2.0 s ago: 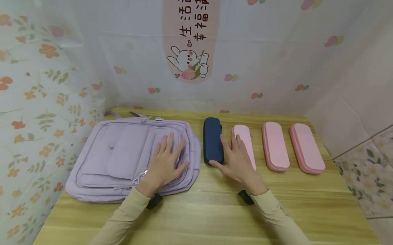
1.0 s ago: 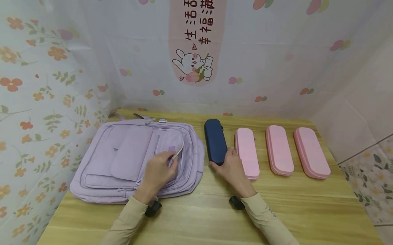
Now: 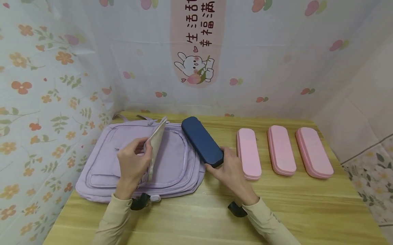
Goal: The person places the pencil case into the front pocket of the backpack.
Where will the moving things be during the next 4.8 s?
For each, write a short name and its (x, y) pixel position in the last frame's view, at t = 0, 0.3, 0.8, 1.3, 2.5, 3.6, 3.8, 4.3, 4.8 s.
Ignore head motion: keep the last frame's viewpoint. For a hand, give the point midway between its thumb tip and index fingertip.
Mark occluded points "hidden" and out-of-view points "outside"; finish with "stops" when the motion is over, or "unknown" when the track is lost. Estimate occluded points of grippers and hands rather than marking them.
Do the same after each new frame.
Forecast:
navy blue pencil case: (202, 142) (186, 150) (173, 160) (161, 163) (165, 164) stops
left hand: (149, 140) (144, 139) (141, 139) (140, 139) (141, 142) (144, 146) stops
right hand: (215, 157) (203, 162) (194, 163) (180, 164) (189, 156) (245, 157) (249, 161) (255, 168) (257, 167)

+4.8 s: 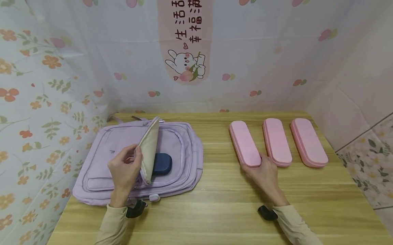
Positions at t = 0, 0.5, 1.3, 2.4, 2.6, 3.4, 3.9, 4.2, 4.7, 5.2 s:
pink pencil case: (245, 144) (241, 141) (215, 141) (182, 147) (177, 143) (165, 139) (162, 141) (161, 142) (165, 142) (165, 142)
right hand: (253, 161) (250, 157) (230, 157) (204, 151) (200, 145) (184, 138) (174, 141) (172, 142) (184, 139) (210, 137)

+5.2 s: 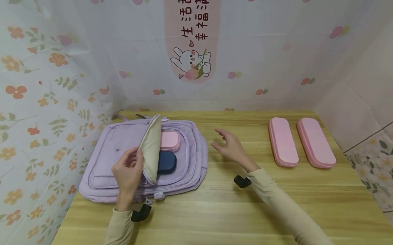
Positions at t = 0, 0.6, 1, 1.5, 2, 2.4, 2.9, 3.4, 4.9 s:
pink pencil case: (284, 142) (284, 142) (284, 142) (282, 140) (283, 140) (283, 137) (274, 130) (258, 128) (189, 158)
left hand: (141, 150) (143, 150) (144, 151) (145, 151) (146, 151) (146, 152) (146, 152) (147, 152) (145, 142)
right hand: (215, 137) (255, 138) (276, 143) (288, 153) (290, 156) (290, 153) (281, 147) (268, 145) (214, 163)

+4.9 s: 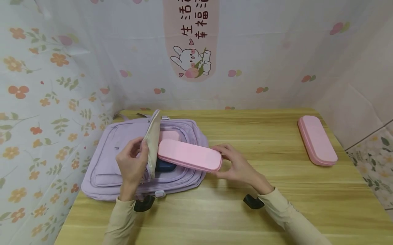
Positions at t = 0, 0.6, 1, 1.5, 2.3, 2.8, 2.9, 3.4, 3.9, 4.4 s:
pink pencil case: (190, 156) (184, 152) (175, 154) (168, 153) (167, 156) (174, 158) stops
left hand: (146, 140) (149, 138) (153, 138) (155, 139) (155, 140) (161, 144) (163, 145) (169, 147) stops
right hand: (214, 162) (211, 152) (198, 154) (185, 155) (178, 157) (199, 152) (205, 149) (235, 140) (268, 139) (302, 143)

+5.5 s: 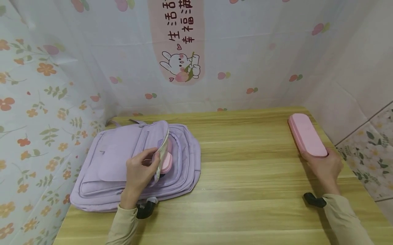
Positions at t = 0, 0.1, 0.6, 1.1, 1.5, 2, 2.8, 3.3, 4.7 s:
pink pencil case: (308, 135) (307, 136) (299, 130) (274, 127) (252, 128) (226, 133) (192, 144) (180, 139) (167, 139)
right hand: (316, 152) (317, 151) (309, 146) (287, 142) (268, 143) (246, 144) (218, 145) (204, 138) (175, 141)

